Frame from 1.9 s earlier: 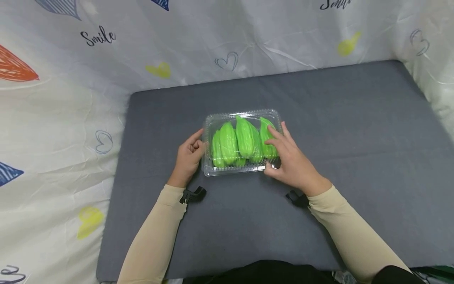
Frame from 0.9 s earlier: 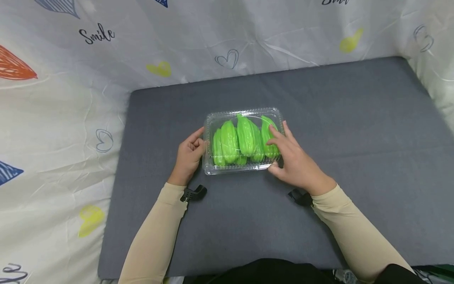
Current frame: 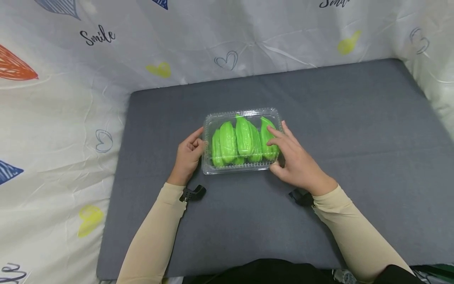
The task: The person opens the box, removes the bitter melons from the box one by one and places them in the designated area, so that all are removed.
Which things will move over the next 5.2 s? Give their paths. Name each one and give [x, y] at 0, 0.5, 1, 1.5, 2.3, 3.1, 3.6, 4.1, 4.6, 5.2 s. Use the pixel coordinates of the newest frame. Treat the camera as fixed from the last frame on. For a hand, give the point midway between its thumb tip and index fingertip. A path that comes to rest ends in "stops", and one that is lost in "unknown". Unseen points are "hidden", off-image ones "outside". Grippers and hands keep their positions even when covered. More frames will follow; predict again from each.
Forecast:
clear plastic clamshell box: [243, 140] [243, 140] [243, 138] [242, 136] [241, 125] [242, 119] [240, 114] [240, 115] [240, 119] [240, 122]
right hand: [272, 155] [266, 149] [269, 132] [275, 118] [279, 105] [277, 90] [274, 88] [273, 90] [271, 94] [269, 97]

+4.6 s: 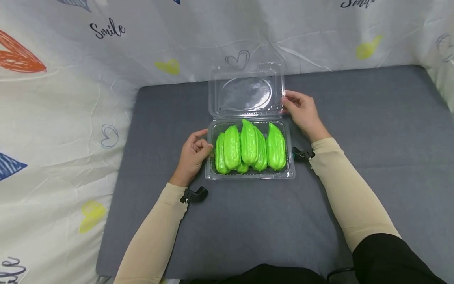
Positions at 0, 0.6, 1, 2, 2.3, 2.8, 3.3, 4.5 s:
right hand: [282, 96] [279, 100] [279, 100] [289, 96] [292, 95] [290, 95] [278, 103] [251, 130]

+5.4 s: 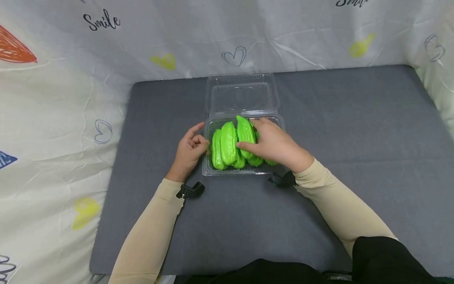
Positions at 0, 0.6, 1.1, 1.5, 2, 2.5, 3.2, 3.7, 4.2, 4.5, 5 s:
green bitter melon: [245, 138] [246, 136] [246, 135] [250, 129] [262, 116] [275, 108] [294, 99] [302, 100] stops
right hand: [242, 132] [245, 132] [246, 130] [248, 125] [263, 113] [276, 104] [298, 93] [304, 95] [307, 95] [306, 96] [302, 96]

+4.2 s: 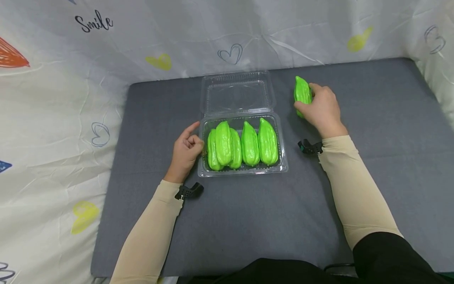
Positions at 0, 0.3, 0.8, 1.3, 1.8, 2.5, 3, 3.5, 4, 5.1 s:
green bitter melon: [303, 96] [303, 98] [300, 98] [297, 98] [295, 99] [293, 100] stops
right hand: [304, 91] [303, 93] [299, 93] [296, 94] [293, 95] [292, 96] [290, 96] [289, 95] [289, 93] [274, 107]

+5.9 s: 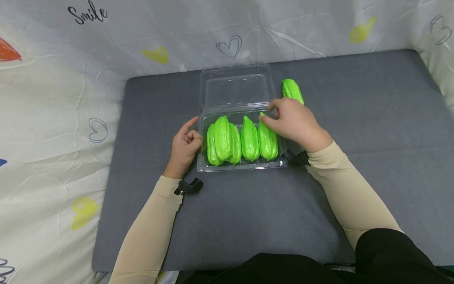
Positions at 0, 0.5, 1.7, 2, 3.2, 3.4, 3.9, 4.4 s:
green bitter melon: [267, 137] [267, 137] [267, 138] [267, 140] [268, 131] [269, 127] [273, 121] [281, 115]
right hand: [263, 115] [262, 119] [261, 123] [262, 129] [264, 121] [264, 117] [266, 111] [278, 105]

